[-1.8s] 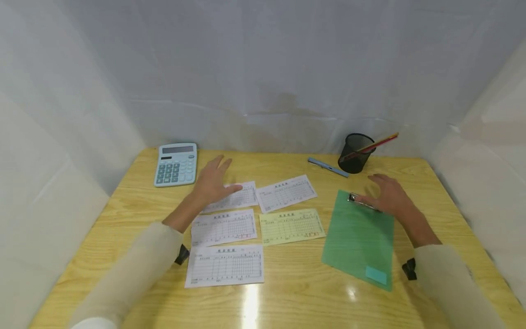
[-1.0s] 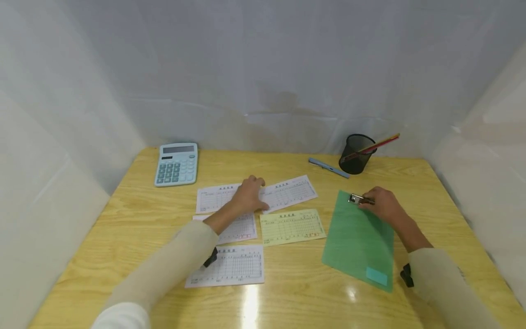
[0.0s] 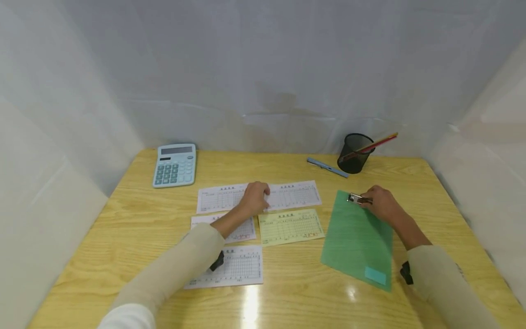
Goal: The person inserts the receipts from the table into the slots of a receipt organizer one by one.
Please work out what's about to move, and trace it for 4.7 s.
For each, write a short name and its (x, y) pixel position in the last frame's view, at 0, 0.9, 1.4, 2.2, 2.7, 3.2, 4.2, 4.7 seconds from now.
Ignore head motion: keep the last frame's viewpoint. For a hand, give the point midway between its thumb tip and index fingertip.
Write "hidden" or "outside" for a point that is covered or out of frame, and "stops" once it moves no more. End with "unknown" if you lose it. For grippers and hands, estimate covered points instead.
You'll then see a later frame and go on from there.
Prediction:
white paper receipt: (292, 196) (294, 180) (325, 194) (359, 221) (365, 223) (366, 222) (364, 215) (364, 215)
left hand: (262, 198) (268, 175) (293, 185) (324, 210) (327, 214) (327, 213) (328, 206) (328, 205)

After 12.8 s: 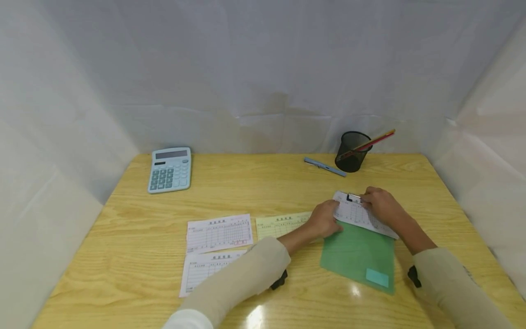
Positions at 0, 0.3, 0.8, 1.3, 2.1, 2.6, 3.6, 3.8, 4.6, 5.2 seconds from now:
yellow paper receipt: (283, 226) (283, 226) (283, 226) (283, 226) (289, 232) (287, 228) (290, 211) (298, 208) (344, 220) (359, 223)
left hand: (331, 213) (331, 213) (317, 201) (278, 210) (262, 226) (261, 222) (263, 198) (269, 195) (315, 204) (323, 213)

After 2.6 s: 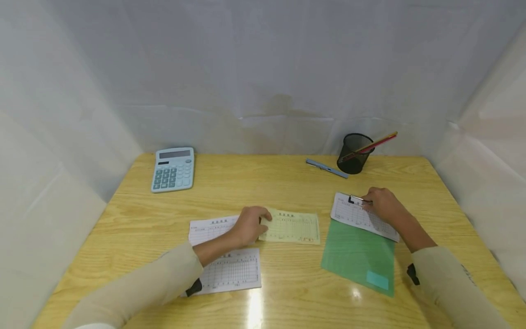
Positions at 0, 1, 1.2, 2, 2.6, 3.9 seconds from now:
yellow paper receipt: (290, 227) (293, 210) (301, 207) (346, 220) (360, 223) (363, 222)
left hand: (262, 222) (265, 198) (271, 195) (317, 205) (325, 214) (328, 212)

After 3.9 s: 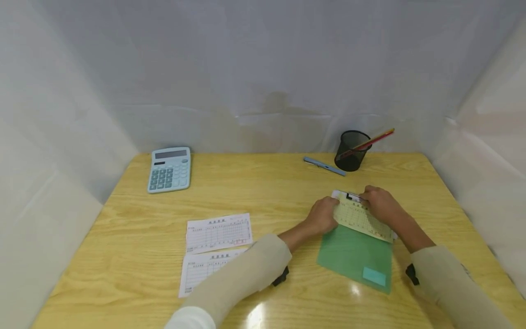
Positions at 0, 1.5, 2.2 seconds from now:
left hand: (326, 210) (331, 206) (285, 198)

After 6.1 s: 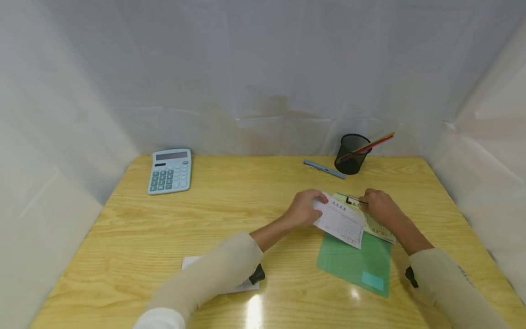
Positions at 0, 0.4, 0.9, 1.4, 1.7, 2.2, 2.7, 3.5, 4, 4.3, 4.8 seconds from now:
pale pink paper receipt: (337, 220) (353, 227) (361, 227) (361, 225) (363, 223) (363, 222) (363, 218) stops
left hand: (314, 207) (322, 213) (330, 220) (328, 220) (328, 216) (330, 214) (330, 213) (328, 212) (308, 212) (266, 216) (218, 239)

